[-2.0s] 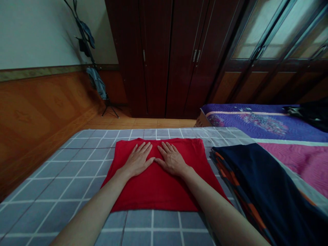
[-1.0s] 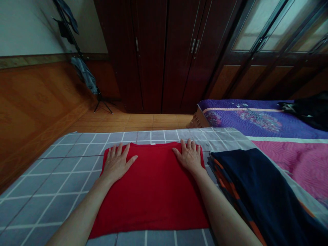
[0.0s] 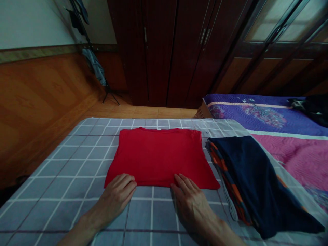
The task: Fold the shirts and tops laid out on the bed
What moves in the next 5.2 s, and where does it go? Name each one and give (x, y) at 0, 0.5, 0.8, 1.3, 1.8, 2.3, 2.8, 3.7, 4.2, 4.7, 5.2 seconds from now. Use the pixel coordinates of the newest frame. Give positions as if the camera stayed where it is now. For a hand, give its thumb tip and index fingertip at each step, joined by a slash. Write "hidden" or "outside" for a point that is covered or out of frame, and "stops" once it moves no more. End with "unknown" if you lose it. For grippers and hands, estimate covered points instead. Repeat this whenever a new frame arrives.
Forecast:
red shirt: (160, 157) (160, 158) (160, 157) (160, 157) (163, 172) (166, 181) (157, 181) (135, 173) (135, 178) stops
left hand: (136, 187)/(139, 187) (147, 188)/(150, 185) (144, 194)/(147, 168) (108, 188)/(123, 178) (102, 194)/(113, 194) (159, 197)/(167, 178) (120, 162)/(130, 153) (116, 159)/(115, 141) (114, 160)/(116, 143) (114, 161)/(117, 143) (129, 176)/(129, 153)
right hand: (178, 196)/(169, 186) (169, 192)/(165, 186) (175, 195)/(176, 171) (205, 173)/(210, 164) (213, 181)/(212, 183) (211, 195)/(205, 191) (192, 180)/(199, 167) (109, 205)/(112, 176) (105, 222)/(93, 201) (104, 230)/(94, 217) (145, 223)/(140, 228)

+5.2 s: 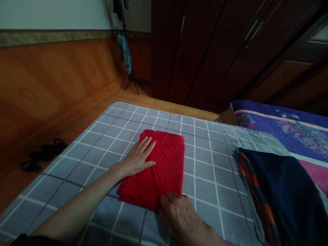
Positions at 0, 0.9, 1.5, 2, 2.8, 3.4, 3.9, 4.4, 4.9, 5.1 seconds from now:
right hand: (166, 210)/(162, 212) (188, 211)/(184, 217) (181, 208)/(178, 213) (174, 189)/(171, 189) (164, 156)/(163, 144) unknown

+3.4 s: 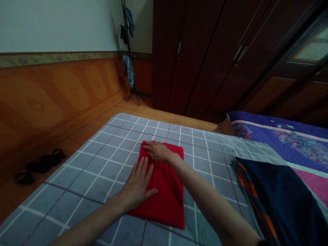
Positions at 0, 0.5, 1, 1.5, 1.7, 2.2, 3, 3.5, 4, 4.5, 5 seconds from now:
left hand: (156, 190)/(154, 166) (160, 155)/(162, 147) (160, 154)/(158, 142) (160, 154)/(158, 141) (157, 150)/(156, 139) (149, 141)/(149, 143) (161, 165)/(161, 147) (154, 187)/(155, 152) (151, 193)/(152, 156) stops

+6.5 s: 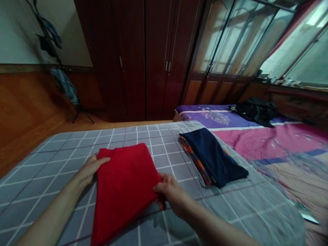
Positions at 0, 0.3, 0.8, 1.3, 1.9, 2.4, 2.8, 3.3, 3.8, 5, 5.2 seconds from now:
red shirt: (125, 186) (175, 186) (221, 151) (214, 154) (210, 156) (210, 156) (210, 156) (210, 156) (210, 156) hidden hidden
left hand: (117, 160)/(115, 156) (150, 156)/(148, 152) (201, 129)/(197, 127) (193, 139)/(187, 131) (208, 160)/(202, 146) (211, 162)/(199, 145) (211, 163)/(199, 145) (211, 163)/(199, 145) (209, 162)/(199, 145) (208, 162)/(199, 146) (206, 162)/(200, 146)
right hand: (155, 191)/(152, 188) (212, 189)/(200, 180) (256, 161)/(260, 164) (246, 162)/(251, 155) (202, 141)/(204, 134) (194, 138)/(196, 132) (205, 141)/(205, 134) (221, 155)/(222, 148) (208, 151)/(210, 143) unknown

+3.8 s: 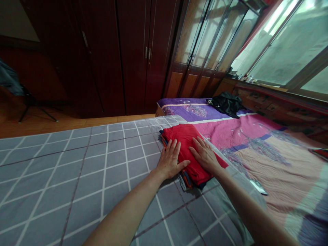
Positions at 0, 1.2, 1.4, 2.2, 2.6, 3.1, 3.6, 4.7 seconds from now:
red shirt: (190, 152) hidden hidden (194, 151) (192, 152) (128, 157) outside outside
navy blue shirt: (202, 185) (202, 185) (202, 185) (201, 185) (194, 187) (113, 235) hidden outside
orange and blue striped shirt: (186, 180) (186, 180) (186, 180) (182, 174) (177, 179) hidden hidden hidden
left hand: (191, 162)/(180, 143) (189, 162)/(181, 143) (187, 162)/(181, 143) (169, 145)/(166, 136) (171, 143)/(167, 139) (102, 156)/(132, 157) unknown

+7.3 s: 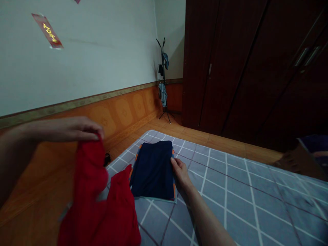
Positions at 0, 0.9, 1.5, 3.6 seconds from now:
red shirt: (102, 208) (119, 202) (119, 202) hidden
left hand: (133, 140)/(136, 138) (146, 149)/(146, 151) (146, 149)/(148, 151) unknown

